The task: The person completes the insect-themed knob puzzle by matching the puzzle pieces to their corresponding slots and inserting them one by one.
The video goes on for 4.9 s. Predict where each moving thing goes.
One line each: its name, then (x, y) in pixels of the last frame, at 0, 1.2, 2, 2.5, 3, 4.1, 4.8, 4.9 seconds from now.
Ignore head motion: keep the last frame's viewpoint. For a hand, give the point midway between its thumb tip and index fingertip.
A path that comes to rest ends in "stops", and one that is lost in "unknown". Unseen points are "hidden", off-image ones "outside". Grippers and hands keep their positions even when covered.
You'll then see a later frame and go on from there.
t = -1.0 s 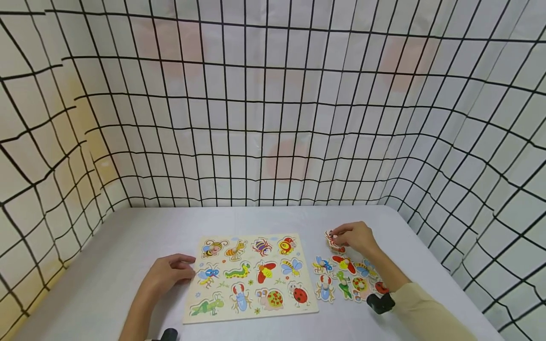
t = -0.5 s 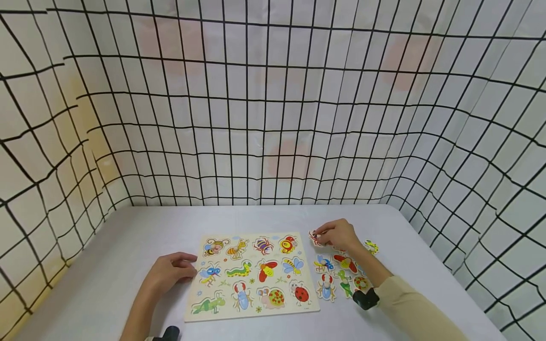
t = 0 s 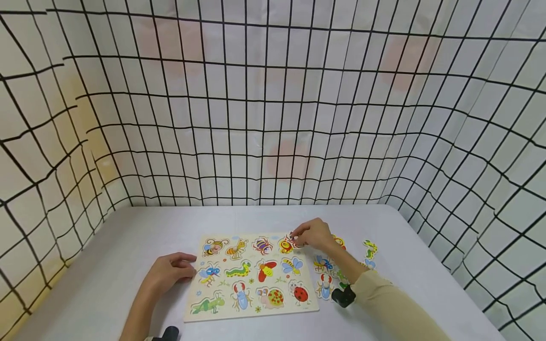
red and black spider puzzle piece: (295, 241) (262, 247) stops
right hand: (298, 238) (266, 245) (265, 244) (265, 244) (265, 244) (265, 244) (284, 235) (290, 234)

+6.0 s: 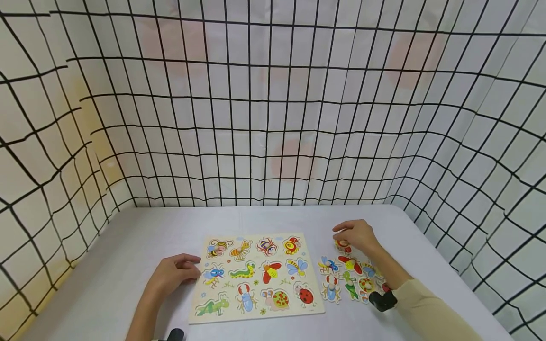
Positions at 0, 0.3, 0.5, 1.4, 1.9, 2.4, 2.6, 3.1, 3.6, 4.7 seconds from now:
yellow and red bug puzzle piece: (342, 245) (342, 245) (342, 243) (342, 243) (341, 243) (342, 243) (342, 243) (342, 242) (339, 241) (306, 245)
right hand: (338, 233) (343, 237) (345, 240) (344, 243) (344, 243) (343, 243) (343, 242) (344, 242) (342, 239) (310, 243)

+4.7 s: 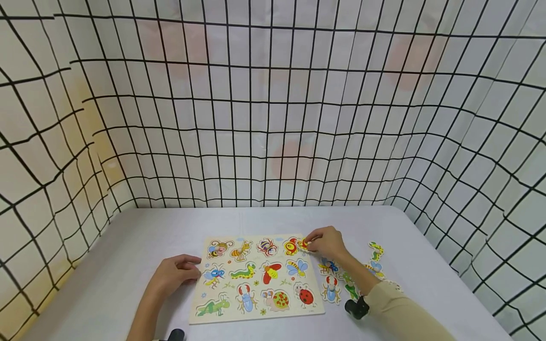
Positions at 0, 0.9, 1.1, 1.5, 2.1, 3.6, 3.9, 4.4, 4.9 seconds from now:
yellow and red bug puzzle piece: (306, 245) (292, 247) stops
right hand: (311, 244) (296, 246) (297, 247) (297, 246) (297, 243) (296, 243) (297, 243) (311, 244) (322, 252)

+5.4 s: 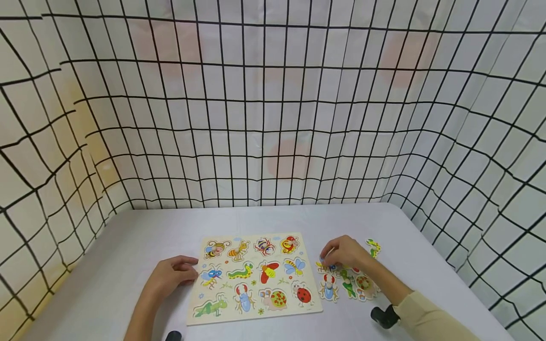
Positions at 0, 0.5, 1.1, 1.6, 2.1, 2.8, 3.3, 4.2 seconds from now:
blue dragonfly puzzle piece: (325, 265) (325, 265) (324, 265) (322, 262) (317, 258) (293, 257) (272, 255) (235, 266)
right hand: (326, 260) (327, 264) (326, 263) (324, 259) (318, 254) (298, 252) (276, 253) (240, 265)

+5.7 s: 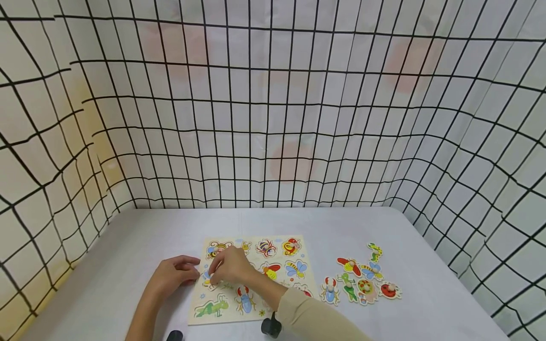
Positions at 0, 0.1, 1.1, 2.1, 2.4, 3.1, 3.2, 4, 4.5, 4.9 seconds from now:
right hand: (215, 278) (214, 278) (214, 278) (214, 278) (215, 277) (234, 263) (238, 261) (270, 249) (291, 242) (309, 237)

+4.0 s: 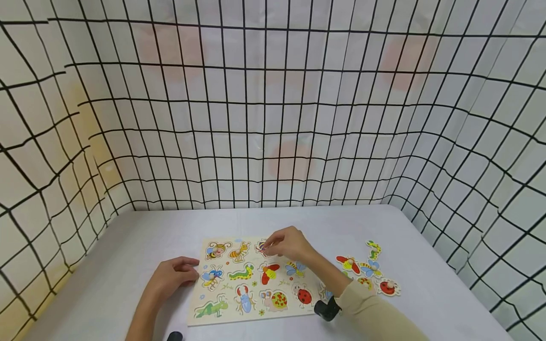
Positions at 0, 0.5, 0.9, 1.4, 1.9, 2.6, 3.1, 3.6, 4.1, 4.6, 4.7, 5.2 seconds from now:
right hand: (269, 249) (289, 242) (308, 236) (332, 237) (351, 235) (371, 241) (376, 247) (377, 250) (377, 249) (378, 249) (378, 249) (372, 247)

